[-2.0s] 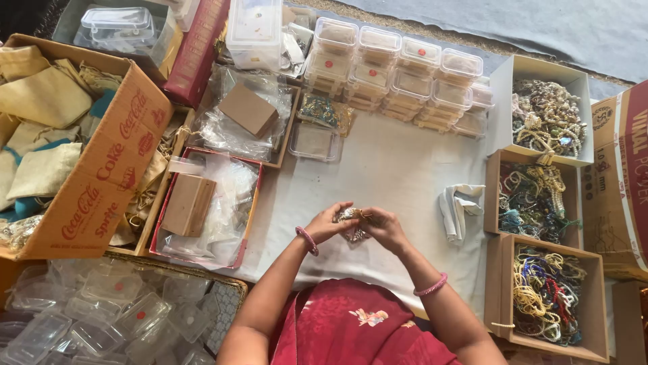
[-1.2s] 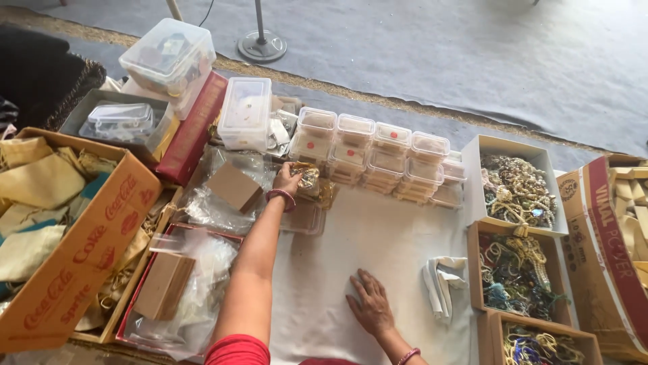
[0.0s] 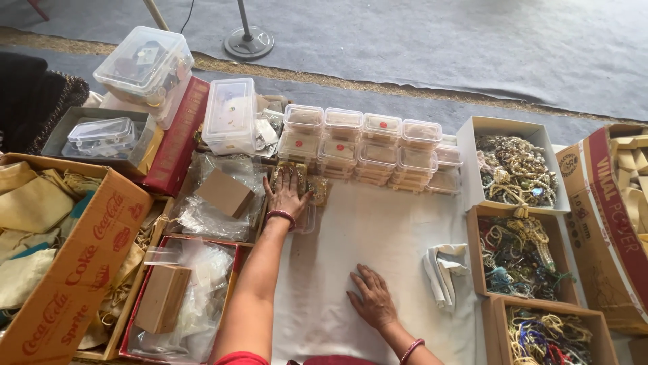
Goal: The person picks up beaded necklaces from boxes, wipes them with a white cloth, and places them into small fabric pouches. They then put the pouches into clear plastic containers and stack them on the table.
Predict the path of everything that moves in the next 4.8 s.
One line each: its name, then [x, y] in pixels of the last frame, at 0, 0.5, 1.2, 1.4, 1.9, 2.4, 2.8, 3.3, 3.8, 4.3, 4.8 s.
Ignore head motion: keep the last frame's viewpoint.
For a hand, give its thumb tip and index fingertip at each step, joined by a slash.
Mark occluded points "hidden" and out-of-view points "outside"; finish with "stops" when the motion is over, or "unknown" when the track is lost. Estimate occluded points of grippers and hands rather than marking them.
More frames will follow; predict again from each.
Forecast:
dark beaded necklace: hidden hidden hidden hidden hidden hidden [579, 235] [525, 248] [586, 221] [417, 270] [364, 280]
white wiping cloth: [443, 272] [443, 272] [443, 272] [443, 272] [443, 272] [443, 272] [443, 272] [443, 272] [443, 272] [443, 272] [439, 254]
left hand: [310, 192]/[294, 169] [329, 256]/[319, 240] [304, 270]/[297, 254] [301, 268]/[294, 254] [303, 269]/[293, 256] [303, 269]/[293, 256] [304, 268]/[294, 256] [305, 271]/[295, 259] [328, 271]/[316, 253] [403, 301]/[400, 260] [354, 286]/[353, 271]
right hand: [350, 293]/[354, 273] [387, 284]/[388, 281] [553, 256]/[554, 253] [544, 253]/[541, 250] [532, 255]/[539, 253] [527, 253]/[534, 246] [592, 235]/[592, 237] [522, 246]/[520, 237] [598, 216]/[594, 218] [444, 252]/[445, 247] [438, 272]/[433, 257]

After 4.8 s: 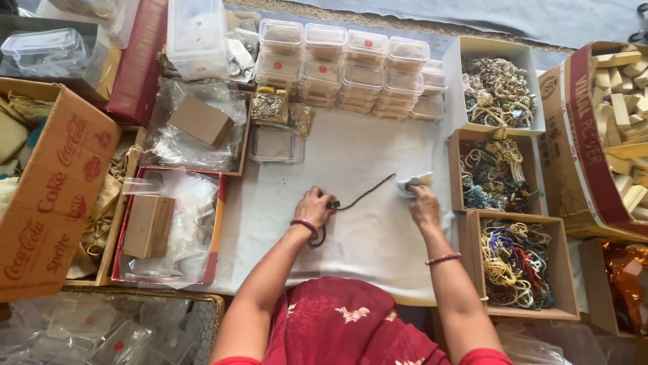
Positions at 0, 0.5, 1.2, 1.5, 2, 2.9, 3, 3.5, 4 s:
dark beaded necklace: [344, 207] [335, 208] [343, 211] [345, 207] [363, 206] [342, 211] [349, 211] [343, 210] [340, 211]
white wiping cloth: [414, 185] [387, 183] [390, 203] [352, 213] [336, 194] [378, 197] [412, 196] [373, 182] [350, 195]
left hand: [334, 213]/[333, 199] [330, 211]/[326, 205] [326, 209]/[325, 200] [327, 212]/[326, 204] [327, 228]/[325, 212] [327, 239]/[325, 211] stops
right hand: [413, 198]/[409, 185] [393, 197]/[387, 190] [386, 217]/[380, 211] [360, 239]/[345, 228] [345, 220]/[341, 202] [379, 223]/[369, 204] [403, 213]/[398, 201] [378, 206]/[368, 190] [363, 222]/[348, 207]

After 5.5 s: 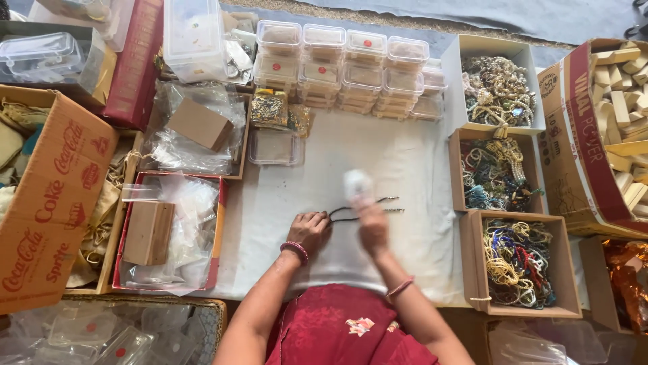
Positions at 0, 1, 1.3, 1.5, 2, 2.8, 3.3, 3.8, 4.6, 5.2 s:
dark beaded necklace: [343, 214] [363, 211] [353, 213] [359, 212] [336, 217] [343, 217] [343, 223] [334, 214] [342, 218] [336, 215]
white wiping cloth: [357, 189] [417, 184] [362, 190] [411, 182] [358, 192] [408, 198] stops
left hand: [329, 227]/[327, 218] [328, 222]/[325, 219] [336, 217]/[336, 214] [336, 218]/[334, 213] [311, 220]/[314, 218] [346, 217]/[342, 215] [342, 221]/[343, 226] [332, 209]/[334, 205] [339, 204]/[344, 216] [339, 220]/[330, 207]
right hand: [369, 216]/[355, 198] [416, 205]/[407, 188] [376, 221]/[360, 202] [419, 212]/[406, 192] [378, 218]/[364, 203] [340, 229]/[337, 225] [350, 211]/[349, 209] [334, 236]/[343, 232] [357, 212]/[342, 206] [347, 213]/[342, 207]

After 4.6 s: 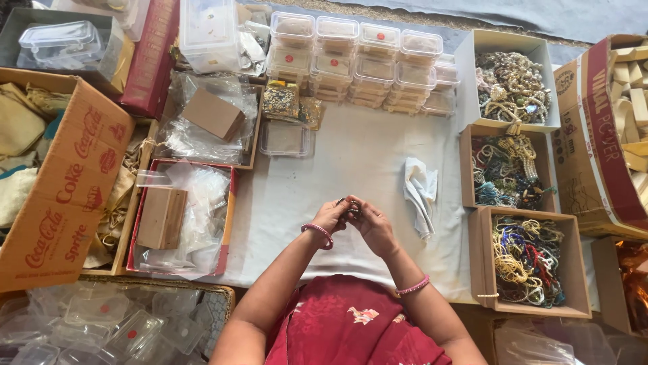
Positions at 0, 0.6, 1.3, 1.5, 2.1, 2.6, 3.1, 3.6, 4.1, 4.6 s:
dark beaded necklace: [350, 210] [344, 207] [336, 219] [339, 217] [392, 211] [389, 217] [360, 218] [359, 232] [361, 225] [360, 224]
small clear plastic bag: hidden hidden hidden hidden hidden [210, 252] [332, 219] [350, 218] [348, 220] [351, 215]
left hand: [348, 196]/[353, 208] [348, 212]/[339, 199] [336, 228]/[333, 220] [334, 228]/[331, 222] [183, 211]/[181, 209] [215, 246]/[209, 246] [319, 220]/[328, 218] [346, 214]/[341, 206] [356, 230]/[350, 213] [349, 219]/[344, 220]
right hand: [366, 204]/[351, 198] [356, 206]/[351, 200] [345, 210]/[334, 215] [342, 214]/[334, 213] [398, 203]/[386, 202] [395, 208]/[384, 206] [366, 212]/[357, 205] [361, 216]/[351, 214] [355, 219]/[353, 217] [355, 216]/[353, 217]

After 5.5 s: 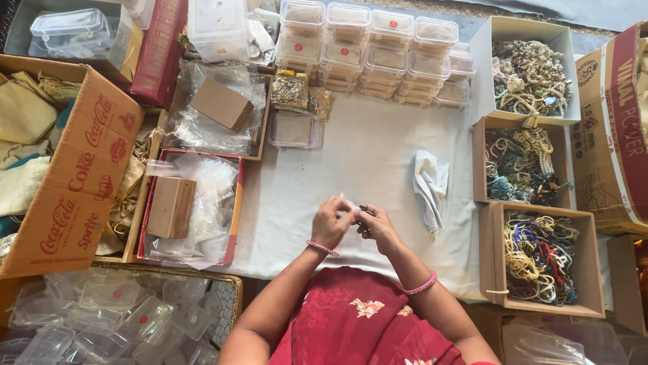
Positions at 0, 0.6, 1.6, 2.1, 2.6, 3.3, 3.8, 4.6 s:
dark beaded necklace: [364, 221] [361, 216] [358, 220] [350, 226] [352, 224] [345, 217] stops
small clear plastic bag: [348, 206] [344, 212] [350, 225] [345, 227] [348, 226] [343, 219] stops
left hand: [355, 213]/[349, 209] [351, 223]/[342, 202] [357, 229]/[350, 214] [358, 229]/[349, 211] [356, 223]/[356, 206] [350, 218]/[350, 194] [354, 219]/[349, 192] [343, 211]/[345, 206]
right hand: [357, 213]/[356, 215] [356, 212]/[353, 212] [349, 224]/[352, 215] [350, 221]/[345, 216] [344, 228]/[343, 222] [346, 224]/[342, 209] [347, 221]/[342, 214] [358, 216]/[356, 204]

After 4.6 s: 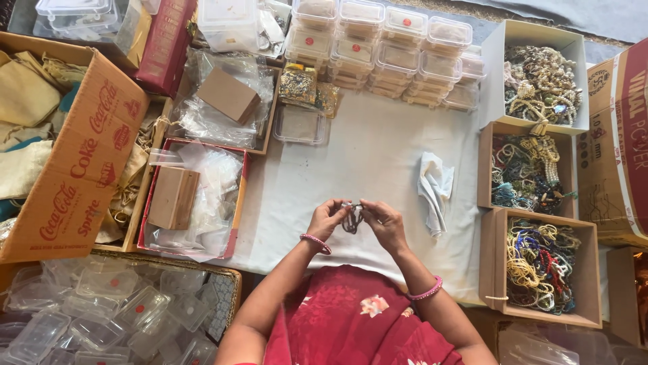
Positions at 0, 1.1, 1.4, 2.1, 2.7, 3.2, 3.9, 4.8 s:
dark beaded necklace: [351, 218] [351, 216] [350, 212] [350, 217] [347, 251] [357, 213] [359, 209] [367, 207]
small clear plastic bag: [351, 216] [351, 216] [349, 212] [348, 217] [346, 250] [355, 214] [359, 209] [367, 207]
left hand: [348, 208]/[350, 203] [348, 203]/[356, 203] [344, 199]/[353, 200] [345, 206]/[350, 197] [332, 244]/[341, 237] [347, 215]/[344, 209] [220, 167]/[214, 156] [153, 177]/[126, 190]
right hand: [362, 214]/[361, 202] [358, 215]/[356, 210] [357, 214]/[355, 207] [360, 216]/[356, 208] [361, 256]/[347, 245] [364, 214]/[362, 216] [370, 201]/[362, 196] [376, 201]/[368, 196]

